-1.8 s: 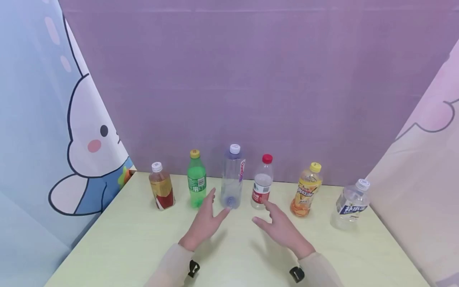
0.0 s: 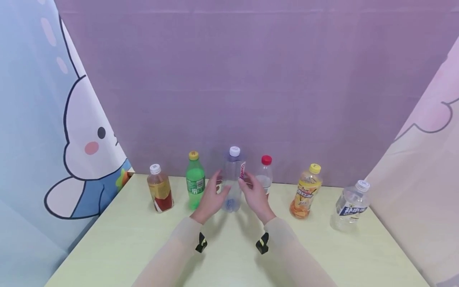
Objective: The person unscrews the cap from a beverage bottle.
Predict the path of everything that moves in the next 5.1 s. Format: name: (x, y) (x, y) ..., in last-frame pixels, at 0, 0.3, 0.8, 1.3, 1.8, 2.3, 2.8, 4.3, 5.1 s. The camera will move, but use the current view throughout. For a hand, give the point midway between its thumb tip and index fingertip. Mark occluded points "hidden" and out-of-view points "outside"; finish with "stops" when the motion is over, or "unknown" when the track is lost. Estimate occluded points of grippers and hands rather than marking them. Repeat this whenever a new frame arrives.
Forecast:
tall clear bluish bottle: (232, 182) (232, 184) (234, 191) (238, 196) (240, 202) (240, 205) (240, 207) (236, 215) (236, 218)
white bottle cap: (235, 151) (235, 153) (240, 157) (248, 159) (249, 158) (248, 161) (252, 163) (273, 199) (271, 200)
left hand: (224, 177) (224, 177) (226, 181) (231, 186) (235, 190) (238, 193) (239, 195) (242, 211) (241, 215)
right hand: (241, 175) (241, 177) (244, 183) (248, 187) (251, 190) (252, 194) (257, 192) (268, 194) (266, 196)

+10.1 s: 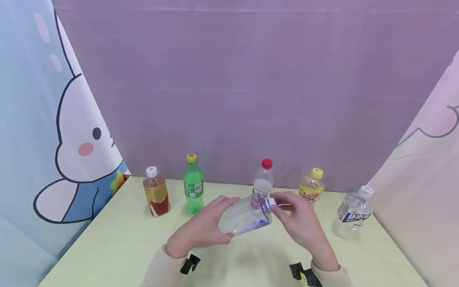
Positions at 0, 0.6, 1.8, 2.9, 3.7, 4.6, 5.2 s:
tall clear bluish bottle: (231, 222) (232, 223) (227, 212) (234, 197) (231, 187) stops
white bottle cap: (271, 204) (272, 205) (278, 203) (272, 230) (264, 249) (264, 272) (265, 273)
left hand: (235, 218) (236, 220) (228, 208) (228, 189) (226, 180) (225, 182) (224, 183)
right hand: (270, 204) (269, 203) (274, 203) (269, 233) (261, 253) (262, 278) (260, 264)

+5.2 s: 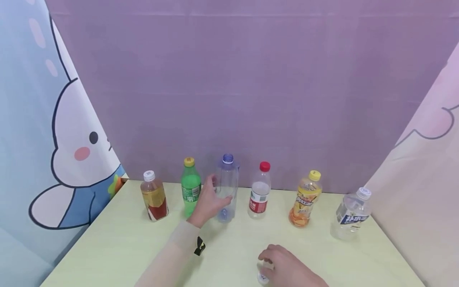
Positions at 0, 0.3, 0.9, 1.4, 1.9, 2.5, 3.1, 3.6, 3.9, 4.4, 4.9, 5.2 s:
clear bottle with red and white label: (260, 192) (260, 192) (260, 192) (260, 192) (261, 192) (262, 192) (261, 197) (255, 207) (252, 211) (249, 215) (245, 216) (242, 218)
red bottle cap: (265, 167) (265, 167) (265, 167) (265, 167) (265, 166) (267, 167) (274, 170) (270, 177) (270, 179) (271, 183) (271, 189) (273, 199)
left hand: (222, 186) (222, 187) (223, 187) (222, 188) (221, 188) (215, 192) (227, 199) (238, 204) (244, 208) (249, 215) (244, 217) (240, 219)
right hand: (258, 268) (263, 246) (263, 211) (266, 185) (263, 178) (262, 179) (265, 185) (259, 194) (258, 198) (256, 202) (260, 204) (271, 199)

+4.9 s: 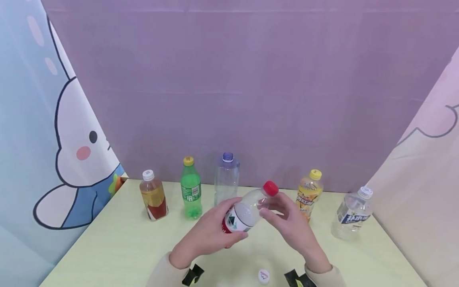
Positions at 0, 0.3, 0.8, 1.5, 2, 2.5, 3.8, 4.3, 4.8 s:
clear bottle with red and white label: (244, 215) (242, 218) (241, 221) (239, 223) (237, 223) (238, 222) (236, 223) stops
red bottle cap: (270, 188) (273, 198) (275, 209) (273, 212) (272, 211) (272, 213) stops
left hand: (243, 216) (239, 219) (239, 223) (237, 225) (235, 226) (234, 225) (232, 224) stops
right hand: (260, 204) (270, 199) (270, 206) (269, 214) (267, 213) stops

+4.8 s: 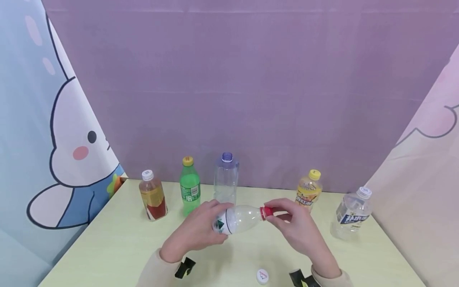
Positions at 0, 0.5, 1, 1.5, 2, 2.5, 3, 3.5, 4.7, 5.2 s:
clear bottle with red and white label: (232, 220) (233, 220) (233, 220) (232, 219) (232, 220) (234, 221) (235, 221) (235, 222) (236, 211) (237, 208)
red bottle cap: (268, 212) (268, 210) (268, 213) (268, 210) (268, 209) (269, 213) (270, 212) (271, 210) (274, 242) (277, 261)
left hand: (229, 222) (229, 222) (229, 222) (229, 221) (229, 221) (230, 222) (230, 222) (232, 223) (233, 214) (235, 211)
right hand: (264, 212) (265, 208) (264, 211) (264, 211) (264, 209) (265, 212) (266, 213) (266, 210) (268, 246) (271, 269)

